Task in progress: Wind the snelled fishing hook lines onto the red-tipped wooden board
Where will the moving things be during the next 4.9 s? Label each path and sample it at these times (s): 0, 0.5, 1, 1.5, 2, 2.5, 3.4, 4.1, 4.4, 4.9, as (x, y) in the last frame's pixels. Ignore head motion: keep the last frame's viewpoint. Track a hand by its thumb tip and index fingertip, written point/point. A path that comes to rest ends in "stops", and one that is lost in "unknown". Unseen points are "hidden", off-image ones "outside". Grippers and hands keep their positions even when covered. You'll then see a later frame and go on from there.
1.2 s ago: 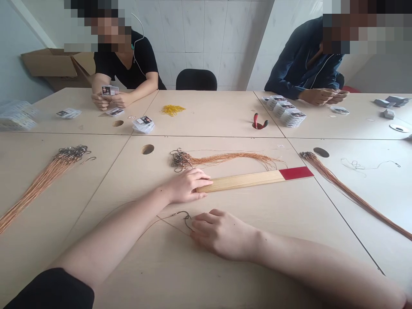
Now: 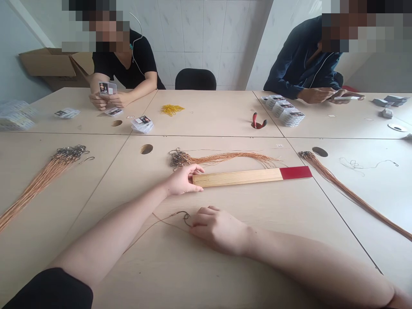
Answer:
snelled fishing hook with copper-coloured line: (170, 224) (170, 224) (173, 216) (180, 212) (228, 172) (237, 171) (248, 171) (202, 180) stops
left hand: (202, 191)/(204, 173) (200, 188)/(204, 174) (200, 186)/(204, 176) (201, 187)/(207, 175) (202, 186)/(206, 175) (202, 185)/(206, 174) (202, 187)/(203, 186) (200, 182)/(196, 185) (199, 181)/(195, 184) (198, 176)/(196, 178)
right hand: (197, 232)/(196, 235) (192, 225)/(196, 225) (195, 219)/(195, 222) (202, 213)/(202, 217) (260, 149)/(258, 154) (346, 116)/(328, 114) (216, 179)/(213, 182) (211, 186)/(205, 183) (214, 185)/(206, 182) (213, 186)/(204, 179)

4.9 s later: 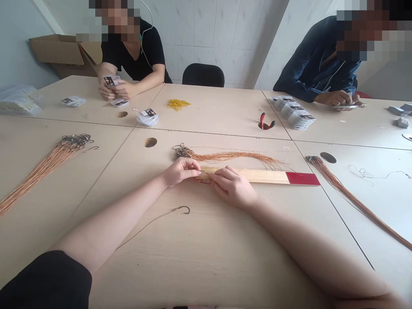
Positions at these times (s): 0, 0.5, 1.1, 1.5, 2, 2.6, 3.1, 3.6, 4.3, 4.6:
red-tipped wooden board: (257, 176) (257, 175) (257, 175) (256, 174) (255, 174) (261, 182) stops
left hand: (201, 172)/(199, 175) (203, 172)/(201, 173) (199, 174)/(196, 176) (203, 171)/(201, 172) (202, 170)/(204, 166) (202, 175)/(209, 169) (205, 177)/(211, 169) (205, 178)/(211, 169) (204, 180)/(210, 167) (202, 180)/(210, 166)
right hand: (216, 183)/(207, 176) (217, 183)/(207, 177) (217, 184)/(206, 177) (216, 182)/(209, 176) (217, 182)/(209, 175) (212, 183)/(208, 177) (210, 178)/(207, 172) (213, 175)/(211, 174) (217, 177)/(210, 176) (216, 178)/(211, 177)

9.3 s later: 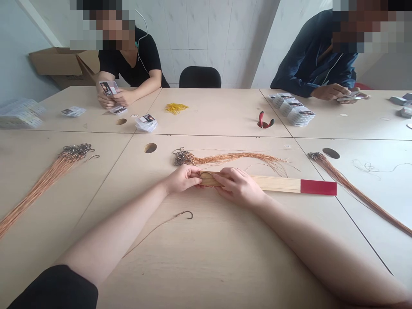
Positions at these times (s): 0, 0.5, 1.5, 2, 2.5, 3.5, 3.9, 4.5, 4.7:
red-tipped wooden board: (268, 183) (270, 183) (269, 182) (269, 184) (270, 182) (266, 174) (268, 173) (263, 176) (260, 176)
snelled fishing hook with copper-coloured line: (210, 175) (211, 177) (210, 177) (210, 178) (211, 180) (213, 190) (216, 195) (213, 192) (213, 194)
left hand: (204, 182)/(209, 180) (206, 186)/(207, 183) (204, 184)/(206, 182) (205, 187)/(206, 185) (205, 189)/(206, 187) (200, 196)/(207, 197) (204, 201)/(209, 200) (201, 198)/(206, 198) (201, 198)/(205, 200)
right hand: (220, 186)/(214, 177) (223, 188)/(216, 180) (221, 184)/(216, 179) (222, 185)/(218, 182) (223, 186)/(218, 183) (227, 191)/(225, 196) (226, 195)/(226, 198) (223, 195)/(218, 198) (223, 194)/(221, 197)

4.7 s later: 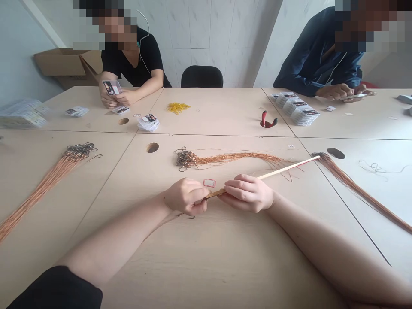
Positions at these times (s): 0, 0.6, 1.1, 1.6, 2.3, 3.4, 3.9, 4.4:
red-tipped wooden board: (264, 176) (263, 174) (263, 174) (263, 172) (261, 172) (260, 168) stops
snelled fishing hook with copper-coloured line: (215, 194) hidden hidden hidden hidden (214, 184) (208, 172) (207, 171)
left hand: (203, 198)/(208, 200) (208, 209)/(209, 208) (210, 209)/(209, 207) (209, 210)/(209, 208) (209, 207)/(211, 206) (206, 194)/(207, 195) (205, 179)/(206, 180) (205, 178)/(203, 178)
right hand: (226, 194)/(223, 197) (227, 201)/(224, 205) (228, 200)/(224, 204) (228, 200)/(224, 204) (228, 199)/(224, 203) (228, 188)/(221, 187) (227, 183)/(215, 172) (224, 182)/(214, 170)

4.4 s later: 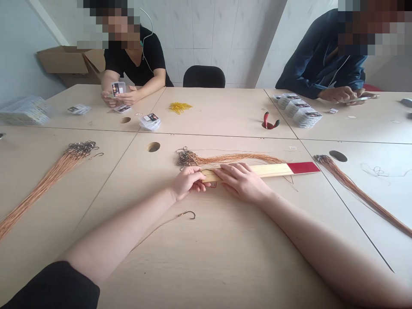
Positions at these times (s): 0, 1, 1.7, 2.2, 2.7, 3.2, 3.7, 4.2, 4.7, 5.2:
red-tipped wooden board: (261, 171) (264, 174) (275, 183) (286, 192) (286, 192) (270, 184) (268, 181) stops
snelled fishing hook with copper-coloured line: (209, 171) (209, 176) (212, 181) (211, 181) (211, 181) (210, 174) (210, 172) stops
left hand: (206, 178)/(204, 178) (206, 183)/(207, 179) (206, 183)/(203, 188) (207, 185)/(203, 191) (206, 184)/(203, 192) (209, 177)/(210, 179) (209, 179)/(213, 177) (210, 175)/(210, 175) (209, 175)/(201, 178) (210, 176)/(203, 178)
right hand: (225, 183)/(215, 171) (224, 186)/(216, 176) (225, 187)/(215, 182) (225, 190)/(215, 186) (225, 189)/(216, 188) (224, 184)/(217, 175) (223, 184)/(216, 173) stops

